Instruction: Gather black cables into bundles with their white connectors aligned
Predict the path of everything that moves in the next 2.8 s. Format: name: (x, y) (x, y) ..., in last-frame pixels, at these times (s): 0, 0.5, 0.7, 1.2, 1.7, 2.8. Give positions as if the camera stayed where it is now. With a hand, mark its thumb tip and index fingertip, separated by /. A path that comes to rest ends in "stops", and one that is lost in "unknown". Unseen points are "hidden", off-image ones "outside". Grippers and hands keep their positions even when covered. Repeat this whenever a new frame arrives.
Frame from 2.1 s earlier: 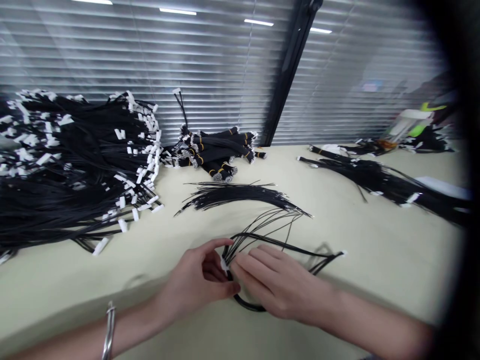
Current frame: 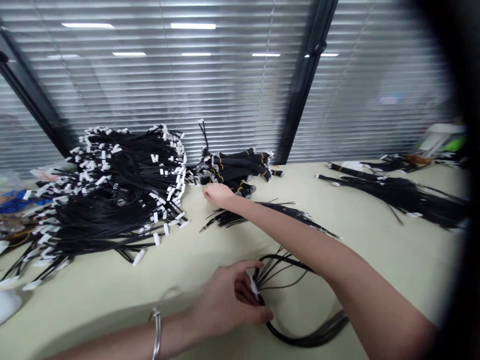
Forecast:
left hand: (276, 322)/(264, 267) (271, 312)/(263, 266) (274, 316)/(263, 266) (273, 314)/(263, 266) stops
right hand: (204, 193)/(207, 194) (287, 292)/(267, 301) (281, 285)/(265, 287) (287, 299)/(270, 302) (290, 297)/(270, 298) (277, 297)/(262, 294)

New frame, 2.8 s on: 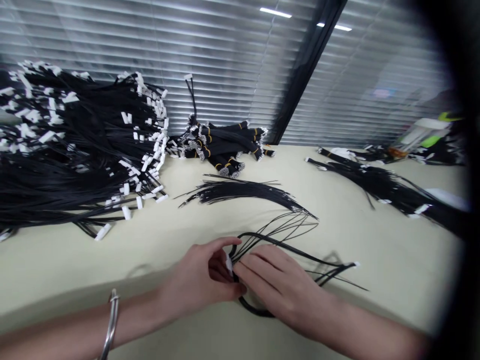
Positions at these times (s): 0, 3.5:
black cable bundle with white connectors: (240, 248) (188, 275)
left hand: (242, 291)/(243, 243) (234, 280)/(228, 263)
right hand: (253, 276)/(237, 272) (286, 196)/(277, 195)

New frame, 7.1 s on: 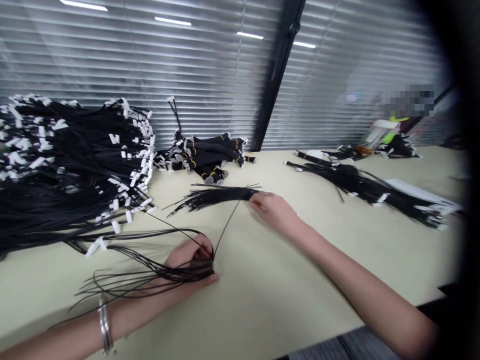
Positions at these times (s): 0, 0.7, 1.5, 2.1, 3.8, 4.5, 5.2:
black cable bundle with white connectors: (177, 273) (176, 274) (176, 277) (177, 275) hidden (170, 279) (170, 282)
thin black wire: hidden hidden (227, 226) (227, 225) hidden (250, 224) (250, 228)
right hand: (252, 205)/(250, 208) (266, 204)/(262, 204) (216, 251)/(220, 255) (217, 251)/(219, 256) (239, 212)/(234, 200) (267, 196)/(266, 200) (294, 173)/(293, 172)

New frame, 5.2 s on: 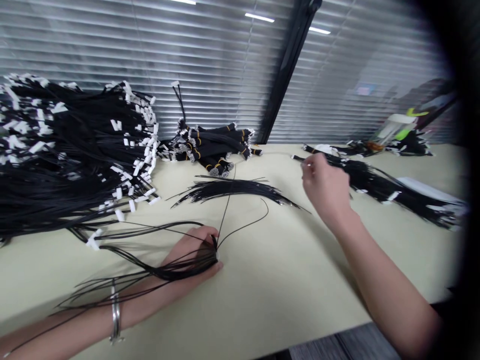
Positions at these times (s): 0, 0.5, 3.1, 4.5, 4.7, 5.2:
thin black wire: (301, 175) (276, 236) (281, 261) hidden hidden hidden
thin black wire: hidden hidden hidden (318, 144) (259, 200) (247, 216)
right hand: (305, 166)/(304, 164) (226, 246)/(226, 250) (221, 249)/(221, 253) (312, 156)/(307, 158) (248, 210)/(246, 214) (225, 242)/(223, 244)

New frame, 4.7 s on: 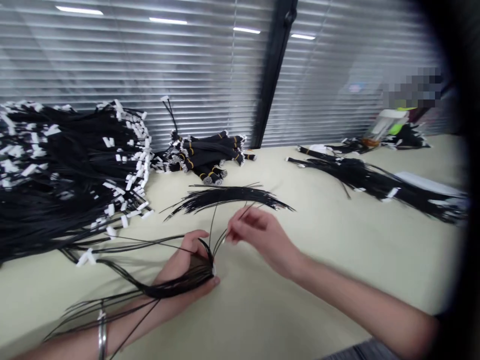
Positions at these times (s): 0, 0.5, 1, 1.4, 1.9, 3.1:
thin black wire: (246, 210) (237, 226) (237, 226) (252, 227) (255, 241) (266, 261)
right hand: (235, 221)/(234, 225) (216, 255)/(214, 257) (217, 259)/(214, 262) (215, 260)/(217, 263) (211, 265)/(213, 269) (213, 263)/(217, 268)

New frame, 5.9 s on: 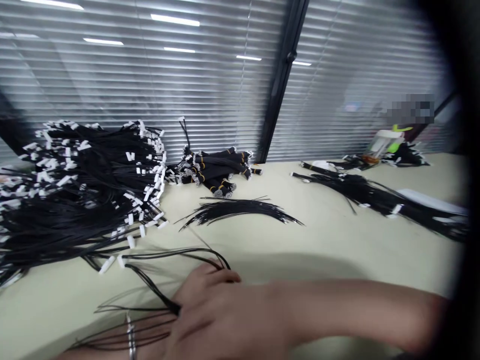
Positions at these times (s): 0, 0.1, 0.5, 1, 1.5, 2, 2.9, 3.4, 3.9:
black cable bundle with white connectors: (167, 303) (188, 309) (191, 308) (190, 300) (191, 301) (194, 302) (193, 305) (193, 307) (192, 319)
thin black wire: hidden hidden hidden (273, 189) (292, 233) (281, 249) (269, 234) (293, 296) (239, 227)
right hand: outside (230, 271)/(212, 268) (276, 212)/(274, 215) (275, 192)/(272, 196) (249, 251)/(246, 251) (238, 276)/(234, 274) (238, 287)/(233, 291) (234, 292)/(238, 302) (228, 252)/(217, 257)

